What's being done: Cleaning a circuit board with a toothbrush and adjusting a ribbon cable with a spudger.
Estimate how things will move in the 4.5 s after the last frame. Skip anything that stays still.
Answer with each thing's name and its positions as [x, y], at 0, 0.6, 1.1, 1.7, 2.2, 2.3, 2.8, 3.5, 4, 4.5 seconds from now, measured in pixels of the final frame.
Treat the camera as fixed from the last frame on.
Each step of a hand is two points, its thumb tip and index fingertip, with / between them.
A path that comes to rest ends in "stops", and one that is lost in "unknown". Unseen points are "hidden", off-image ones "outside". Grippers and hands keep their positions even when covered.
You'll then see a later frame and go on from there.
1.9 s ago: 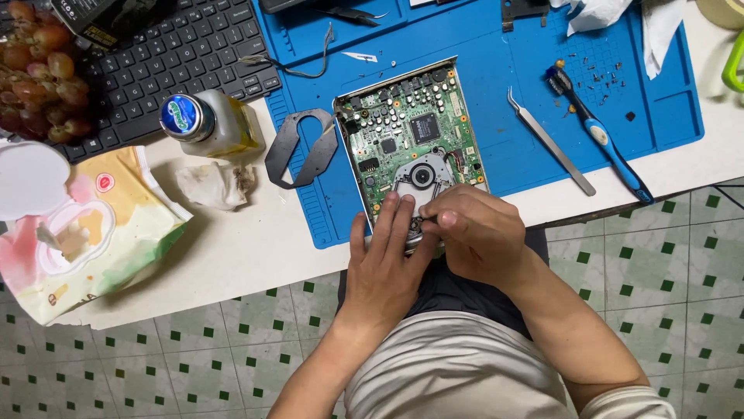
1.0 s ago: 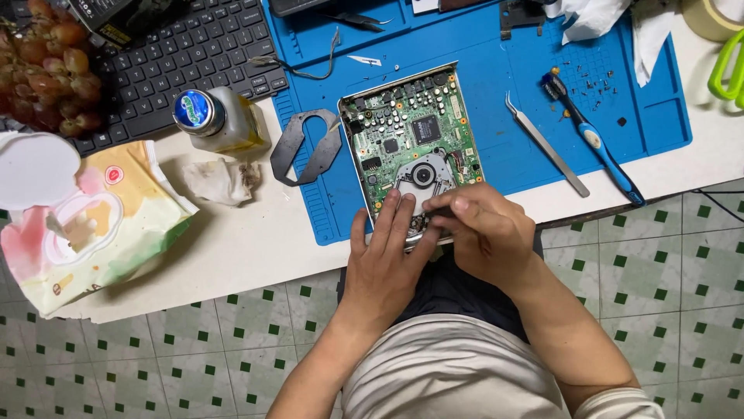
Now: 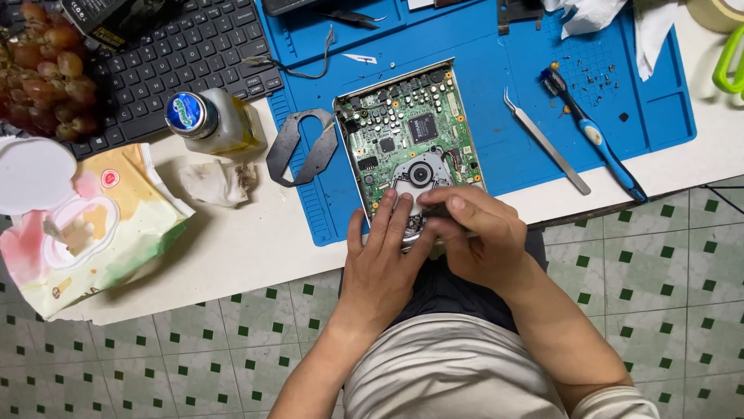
black precision screwdriver: [439, 211] [446, 212] [449, 206] [452, 202] [455, 206] [454, 206] [452, 205] [467, 195] [466, 195] [526, 173]
left hand: [419, 242]/[435, 228] [416, 242]/[436, 228] [417, 241]/[437, 225] [413, 241]/[438, 223] [428, 252]/[436, 232] [428, 258]/[428, 238] [408, 221]/[412, 215] [420, 224]/[416, 214] [422, 217]/[420, 218] [357, 226]/[354, 223]
right hand: [424, 219]/[443, 200] [430, 224]/[451, 202] [436, 214]/[461, 190] [443, 214]/[469, 181] [438, 216]/[466, 191] [433, 220]/[469, 191] [438, 215]/[464, 188] [455, 206]/[500, 167] [452, 207]/[498, 167] [517, 177]/[585, 145]

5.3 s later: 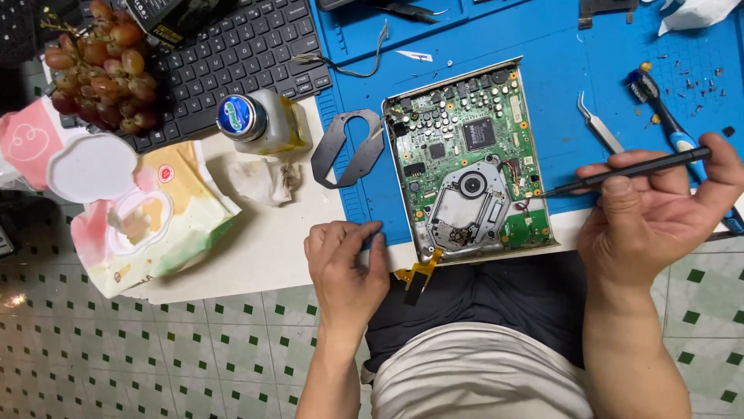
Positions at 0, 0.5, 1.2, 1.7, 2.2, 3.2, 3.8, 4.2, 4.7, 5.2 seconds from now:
tiny metal clip: hidden hidden hidden hidden hidden hidden hidden [422, 236] [427, 241] [441, 248]
left hand: [378, 234]/[380, 225] [382, 234]/[379, 220] [389, 237]/[395, 232] [429, 245]/[423, 231] [481, 238]/[478, 220] [473, 237]/[476, 230] [462, 231]/[466, 237] [413, 227]/[413, 237] [424, 246]/[424, 231] [440, 256]/[438, 239]
right hand: [617, 173]/[704, 143] [609, 176]/[698, 147] [608, 182]/[693, 148] [606, 184]/[693, 150] [601, 189]/[686, 150] [601, 189]/[683, 152] [601, 189]/[683, 149] [601, 190]/[679, 152] [598, 187]/[675, 153] [601, 193]/[679, 154]

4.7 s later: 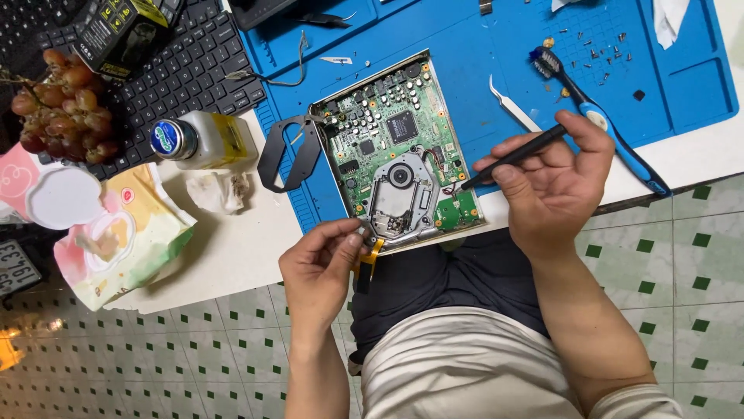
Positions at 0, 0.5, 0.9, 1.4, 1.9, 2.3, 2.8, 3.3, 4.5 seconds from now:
black precision screwdriver: [513, 158] [516, 160] [520, 158] [523, 157] [538, 152] [365, 243] [355, 230] [353, 228] [358, 246]
tiny metal clip: [362, 232] [377, 237] [381, 235] [374, 247] [323, 255] [322, 240] [328, 235] [327, 236] [334, 236]
left hand: [359, 237]/[358, 223] [377, 245]/[374, 229] [382, 242]/[373, 226] [376, 248]/[344, 229] [325, 260]/[321, 248] [320, 246]/[320, 233] [326, 244]/[324, 231] [326, 243]/[323, 231] [331, 243]/[312, 226]
right hand: [501, 164]/[558, 124] [503, 170]/[560, 125] [508, 169]/[563, 121] [515, 159]/[573, 116] [530, 157]/[594, 103] [376, 251]/[382, 232] [358, 239]/[364, 216] [357, 238]/[367, 215] [372, 265]/[370, 235]

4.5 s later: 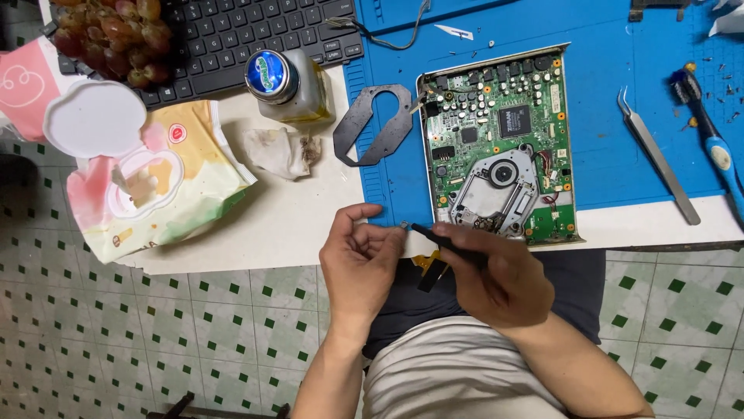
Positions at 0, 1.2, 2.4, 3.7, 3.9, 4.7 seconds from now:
black precision screwdriver: [451, 244] [444, 256] [448, 255] [484, 223] stops
left hand: [399, 234]/[382, 212] [409, 222]/[382, 202] [408, 223]/[383, 204] [412, 229]/[390, 201] stops
right hand: [459, 266]/[474, 235] [460, 284]/[478, 299] [464, 266]/[492, 297] [492, 228]/[551, 218] stops

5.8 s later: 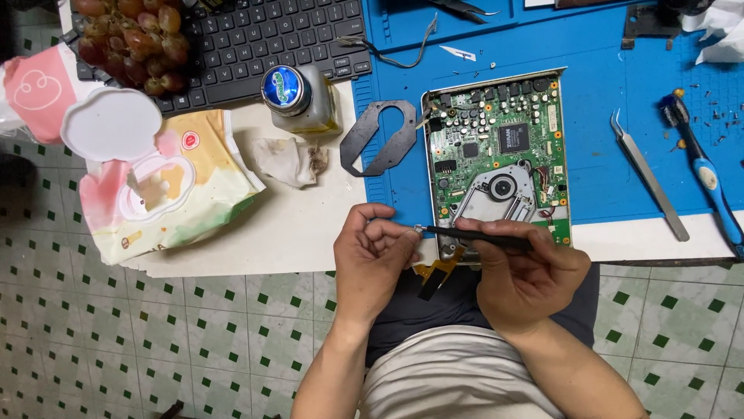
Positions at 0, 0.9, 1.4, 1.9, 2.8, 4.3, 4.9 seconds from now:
black precision screwdriver: [478, 236] [602, 240] [653, 203] [658, 204] [653, 204] [641, 205] [637, 206]
left hand: [416, 236]/[396, 213] [411, 234]/[415, 224] [403, 231]/[403, 221] [406, 231]/[411, 233] [410, 234]/[415, 232] [395, 242]/[417, 221] [402, 240]/[400, 222]
right hand: [483, 243]/[536, 238] [609, 233]/[671, 262] [661, 201]/[731, 214] [667, 202]/[733, 215] [658, 199]/[732, 211] [646, 199]/[712, 212] [646, 201]/[712, 211]

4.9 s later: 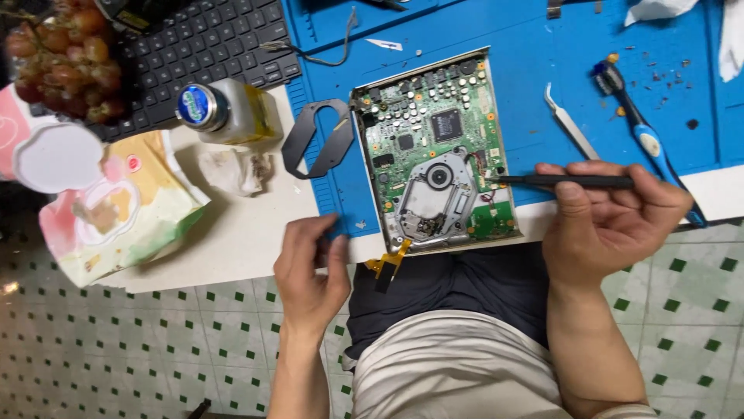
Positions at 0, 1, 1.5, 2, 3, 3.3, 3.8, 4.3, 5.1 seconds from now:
black precision screwdriver: [563, 182] [554, 186] [545, 187] stops
laser pickup with orange ribbon cable: [424, 223] [421, 226] [418, 225] [418, 225] [422, 224] [425, 212] [428, 199] [422, 224] [428, 200]
left hand: [339, 238]/[337, 220] [408, 259]/[423, 236] [414, 251]/[418, 237] [413, 249]/[421, 234] [415, 250]/[421, 234] [417, 251]/[427, 223] [417, 250]/[430, 208] [416, 250]/[421, 232] [420, 246]/[430, 209]
right hand: [572, 176]/[631, 180] [560, 186]/[620, 166] [549, 187]/[611, 170] [545, 186]/[602, 171] [539, 191]/[601, 174] stops

